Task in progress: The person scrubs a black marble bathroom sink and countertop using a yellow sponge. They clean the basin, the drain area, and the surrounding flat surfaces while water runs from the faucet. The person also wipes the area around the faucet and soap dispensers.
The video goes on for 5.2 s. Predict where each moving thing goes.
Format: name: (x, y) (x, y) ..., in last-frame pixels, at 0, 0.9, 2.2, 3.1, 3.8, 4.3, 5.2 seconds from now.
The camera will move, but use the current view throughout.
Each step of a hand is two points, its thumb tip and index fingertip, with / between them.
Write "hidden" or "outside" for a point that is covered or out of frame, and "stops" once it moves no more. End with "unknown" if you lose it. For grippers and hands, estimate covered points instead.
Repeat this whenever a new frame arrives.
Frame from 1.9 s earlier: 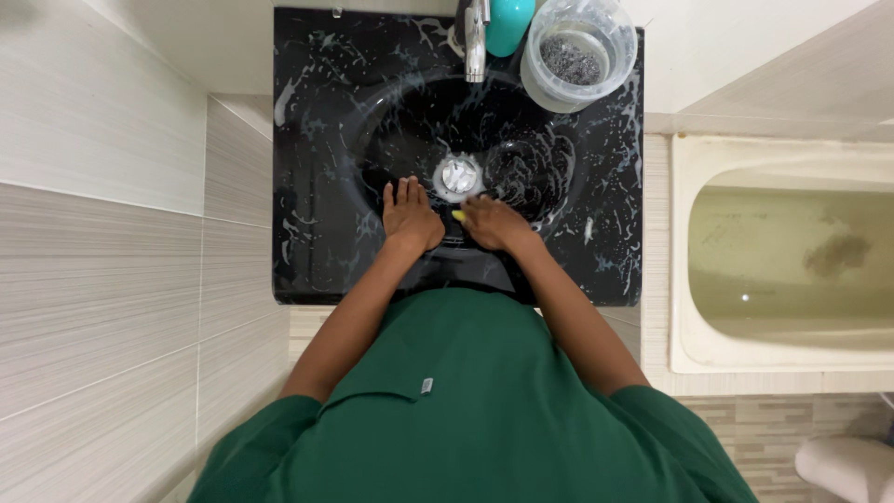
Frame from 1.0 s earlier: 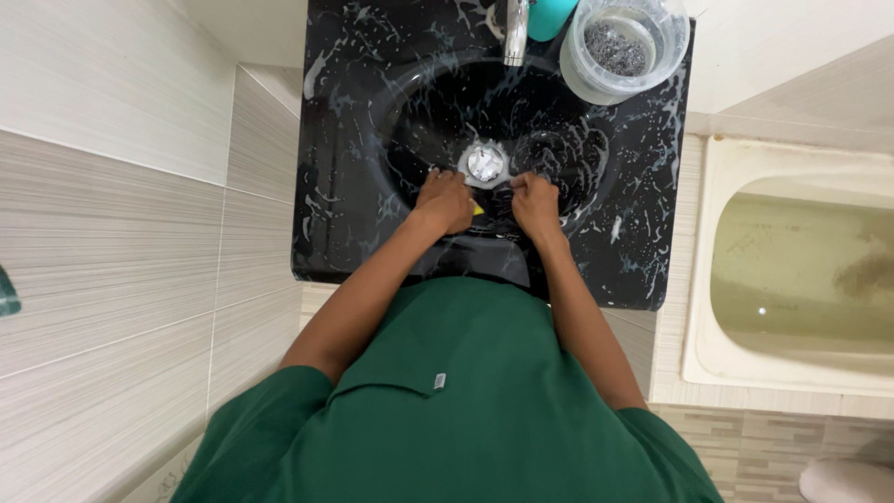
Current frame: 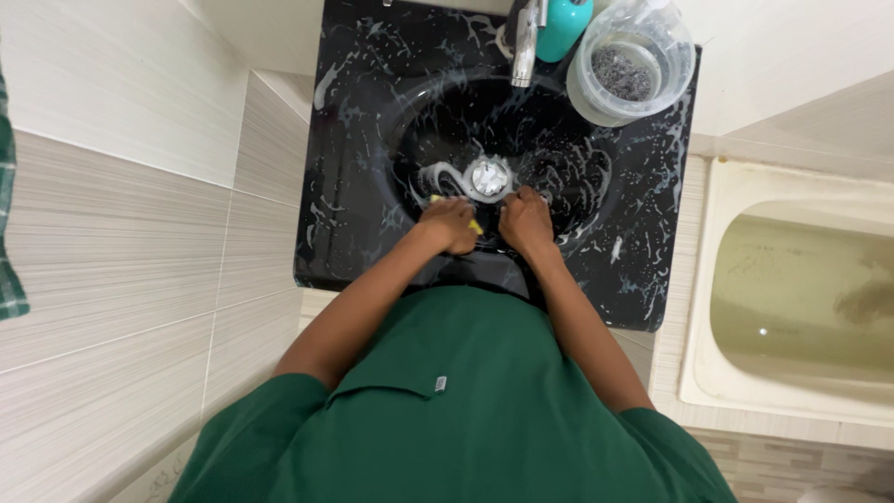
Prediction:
yellow sponge: (455, 215) (442, 200) (421, 170) (425, 151) (423, 156) (433, 145) (427, 142)
left hand: (469, 231)/(463, 203) (461, 222)/(457, 190) (445, 196)/(441, 162) (439, 172)/(443, 140) (448, 192)/(441, 167) (441, 181)/(445, 154) (442, 184)/(441, 159)
right hand: (506, 207)/(508, 203) (491, 215)/(488, 201) (477, 208)/(477, 198) (474, 205)/(474, 200) (475, 207)/(476, 200) (481, 194)/(478, 184) (485, 182)/(483, 180)

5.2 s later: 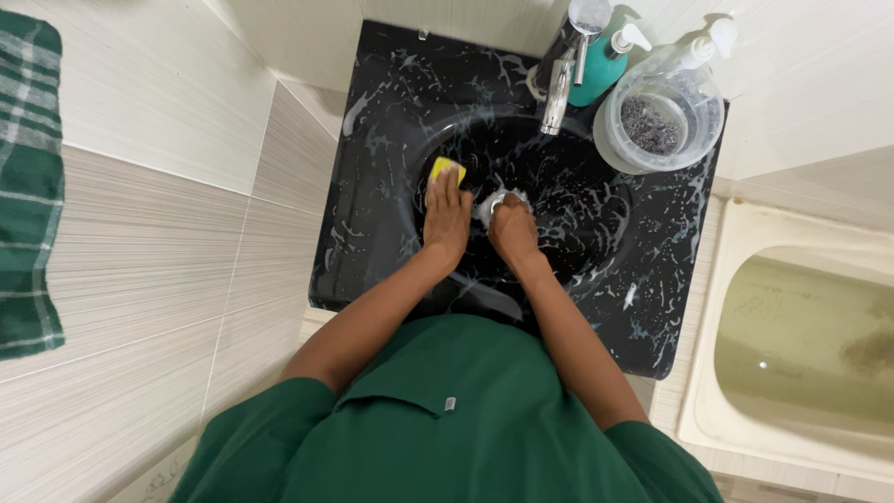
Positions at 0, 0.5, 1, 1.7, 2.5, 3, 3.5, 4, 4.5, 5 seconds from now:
yellow sponge: (446, 176) (435, 167) (442, 159) (446, 126) (453, 127) (461, 129) (478, 128) (485, 120) (483, 137) (481, 151)
left hand: (457, 218)/(458, 193) (452, 198)/(460, 162) (447, 195)/(467, 159) (455, 156)/(482, 119) (459, 143)/(473, 103) (462, 144)/(483, 105) (478, 145)/(500, 107) (483, 134)/(512, 104) (479, 153)/(513, 130) (474, 165)/(512, 150)
right hand: (501, 220)/(498, 217) (498, 220)/(497, 216) (498, 218)/(496, 218) (494, 216)/(493, 215) (535, 158)/(535, 119) (548, 156)/(550, 125) (547, 165)/(548, 127) (553, 167)/(555, 125) (551, 168)/(553, 127) (551, 181)/(552, 146)

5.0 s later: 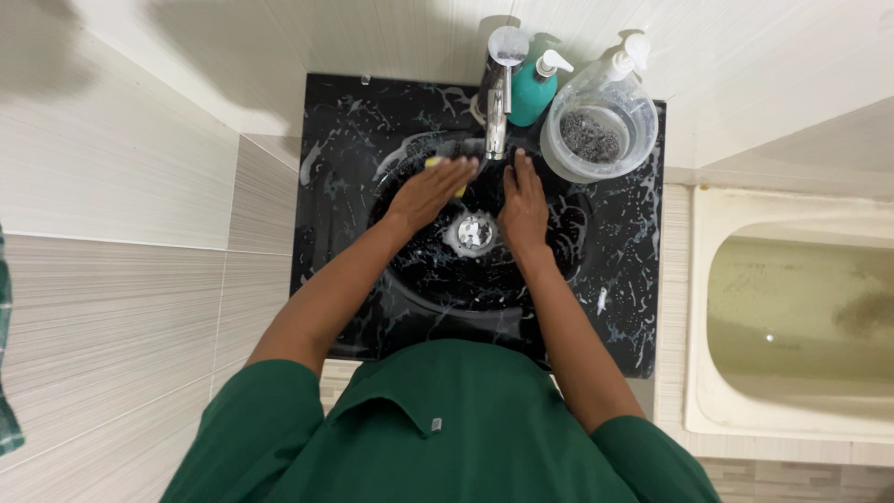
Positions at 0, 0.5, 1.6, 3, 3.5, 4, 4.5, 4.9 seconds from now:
yellow sponge: (446, 176) (448, 188) (447, 122) (450, 117) (436, 104) (414, 104) (413, 106) (404, 107)
left hand: (441, 190)/(475, 171) (450, 202)/(475, 184) (469, 137)/(459, 104) (469, 139)/(463, 100) (460, 127)/(451, 87) (443, 123)/(426, 84) (438, 124)/(426, 86) (436, 126)/(416, 85)
right hand: (516, 196)/(512, 162) (514, 206)/(513, 172) (500, 186)/(497, 158) (496, 180)/(498, 146) (488, 161)/(486, 130) (467, 156)/(458, 121) (460, 149)/(454, 115) (461, 149)/(457, 114)

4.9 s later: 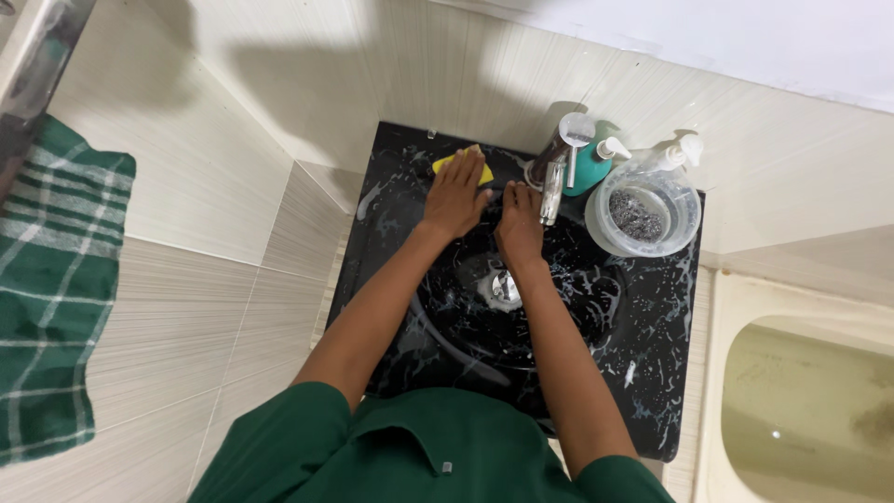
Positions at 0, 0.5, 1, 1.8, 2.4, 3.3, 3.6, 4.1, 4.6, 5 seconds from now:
yellow sponge: (462, 169) (441, 172) (441, 172) (432, 176) (402, 162) (385, 160) (399, 168) (391, 155) (387, 154) (393, 193)
left hand: (490, 191)/(477, 152) (472, 181)/(465, 146) (463, 181)/(459, 151) (454, 188)/(444, 152) (430, 170)/(410, 136) (416, 167)/(390, 135) (429, 177)/(405, 142) (424, 164)/(399, 131) (421, 157)/(389, 127) (427, 199)/(398, 165)
right hand: (510, 215)/(511, 183) (495, 201)/(490, 173) (481, 186)/(487, 157) (478, 185)/(487, 154) (461, 183)/(469, 152) (448, 181)/(453, 152) stops

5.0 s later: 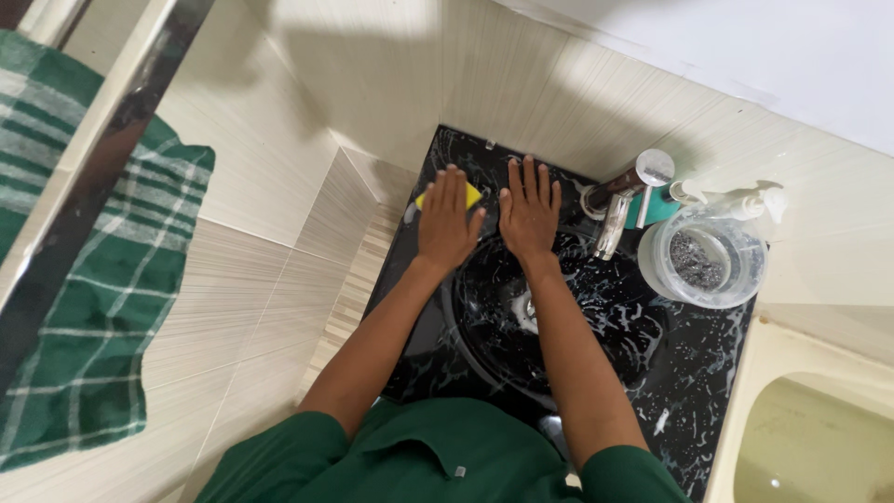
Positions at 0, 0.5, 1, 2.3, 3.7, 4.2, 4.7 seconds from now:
yellow sponge: (448, 197) (453, 213) (462, 216) (504, 208) (533, 213) (534, 217) (498, 215)
left hand: (481, 208)/(458, 170) (482, 224)/(463, 185) (491, 230)/(475, 192) (528, 225)/(522, 186) (550, 234)/(555, 197) (552, 237)/(559, 201) (515, 234)/(519, 199)
right hand: (506, 192)/(514, 163) (508, 198)/(517, 167) (518, 225)/(528, 195) (546, 250)/(566, 211) (552, 256)/(589, 230) (550, 258)/(590, 227) (546, 252)/(560, 218)

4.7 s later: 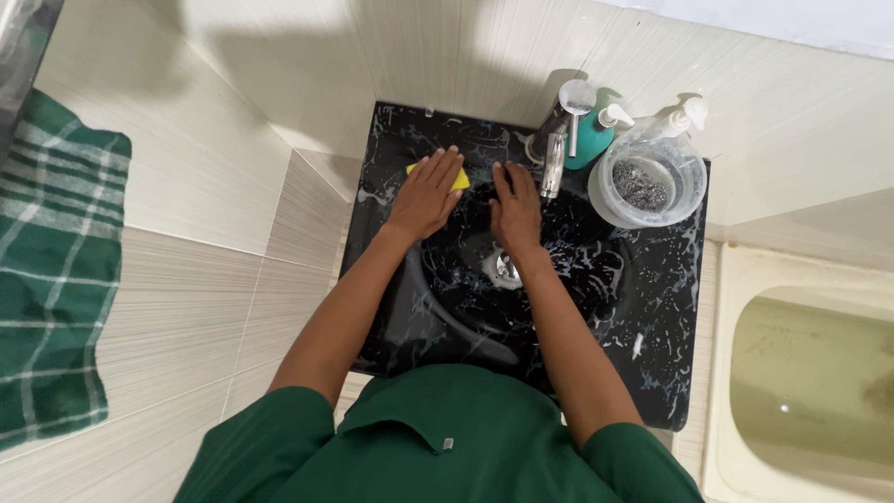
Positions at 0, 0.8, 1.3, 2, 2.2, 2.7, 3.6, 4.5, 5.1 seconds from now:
yellow sponge: (439, 175) (424, 183) (421, 216) (386, 279) (391, 261) (393, 283) (403, 335) (402, 356) (390, 358)
left hand: (459, 190)/(456, 155) (447, 195)/(440, 161) (443, 232)/(438, 195) (410, 291)/(404, 255) (415, 269)/(405, 234) (417, 297)/(409, 261) (426, 347)/(422, 310) (418, 365)/(420, 334) (405, 370)/(405, 337)
right hand: (494, 202)/(499, 166) (465, 181)/(467, 150) (460, 199)/(466, 166) (454, 231)/(443, 203) (440, 236)/(436, 206) (447, 274)/(440, 249) (450, 335)/(455, 317) (449, 353)/(459, 331) (458, 367)/(469, 348)

